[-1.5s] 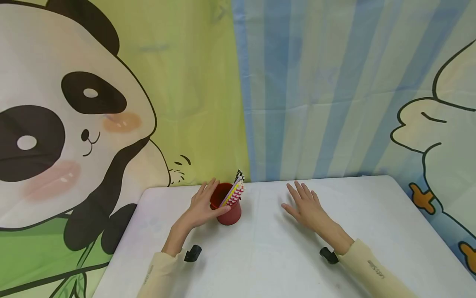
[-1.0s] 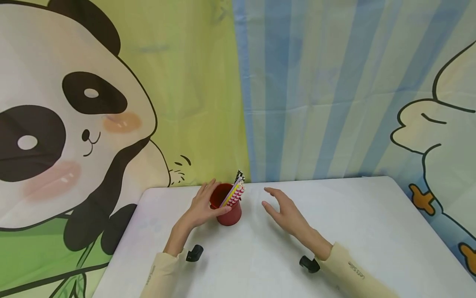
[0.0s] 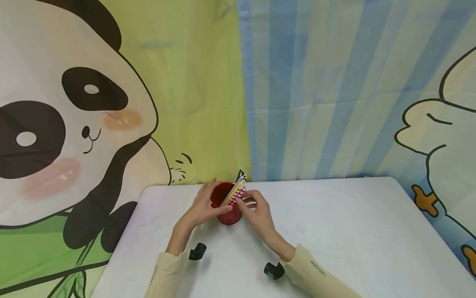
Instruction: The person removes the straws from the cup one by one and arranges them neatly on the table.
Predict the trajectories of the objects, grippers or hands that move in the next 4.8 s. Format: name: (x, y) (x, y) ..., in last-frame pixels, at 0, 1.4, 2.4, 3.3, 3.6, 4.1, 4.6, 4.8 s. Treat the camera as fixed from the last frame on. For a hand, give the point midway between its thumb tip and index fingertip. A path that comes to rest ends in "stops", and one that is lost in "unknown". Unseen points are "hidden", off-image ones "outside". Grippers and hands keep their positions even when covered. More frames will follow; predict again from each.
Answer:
pink and white striped straw: (237, 195) (239, 191) (247, 183) (258, 180) (263, 181) (269, 181) (277, 180) (278, 182)
right hand: (237, 200) (242, 190) (252, 178) (254, 180) (257, 181) (260, 181) (266, 181) (265, 181)

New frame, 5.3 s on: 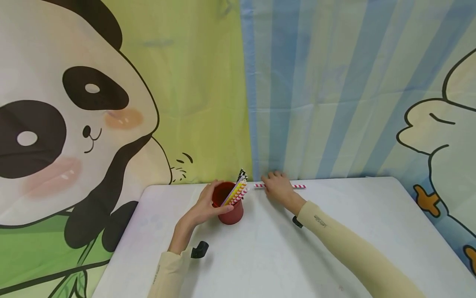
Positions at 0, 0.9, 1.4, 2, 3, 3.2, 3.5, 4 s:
right hand: (264, 185) (261, 188) (262, 189) (260, 189) (249, 195) (247, 198) (242, 202) (238, 201)

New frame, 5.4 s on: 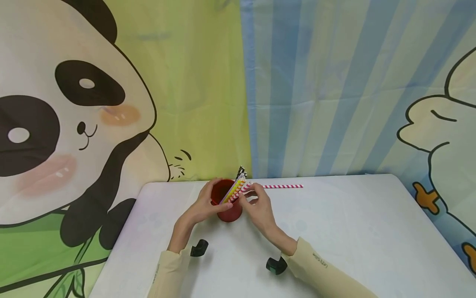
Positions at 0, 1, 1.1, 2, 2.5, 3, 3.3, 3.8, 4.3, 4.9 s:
red and white striped straw: (239, 193) (247, 189) (249, 189) (264, 182) (275, 179) (272, 177) (274, 179) (277, 187) (278, 190) (277, 193)
right hand: (239, 195) (249, 189) (251, 189) (271, 179) (277, 173) (269, 177) (269, 181) (265, 187) (263, 189) (262, 191)

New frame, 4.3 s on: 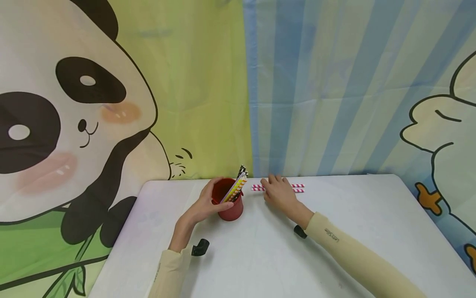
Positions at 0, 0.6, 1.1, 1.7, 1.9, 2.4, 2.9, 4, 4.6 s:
right hand: (264, 188) (263, 191) (263, 191) (265, 191) (265, 191) (262, 193) (251, 199) (238, 193) (237, 194)

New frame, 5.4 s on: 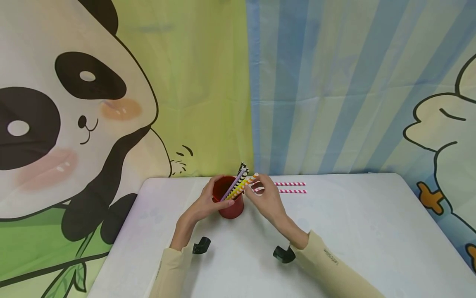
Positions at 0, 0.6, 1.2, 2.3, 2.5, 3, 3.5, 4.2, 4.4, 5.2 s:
orange and white striped straw: (242, 186) (248, 183) (254, 178) (272, 175) (276, 179) (278, 186) (279, 194) (280, 199) stops
right hand: (245, 186) (252, 181) (261, 172) (268, 176) (267, 181) (268, 188) (266, 195) stops

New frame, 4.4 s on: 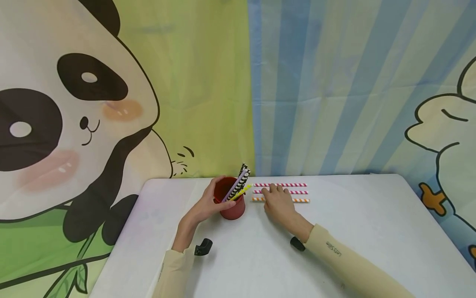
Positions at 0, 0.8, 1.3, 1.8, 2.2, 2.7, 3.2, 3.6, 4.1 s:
right hand: (266, 199) (265, 199) (266, 198) (265, 200) (257, 201) (249, 198) (241, 196) stops

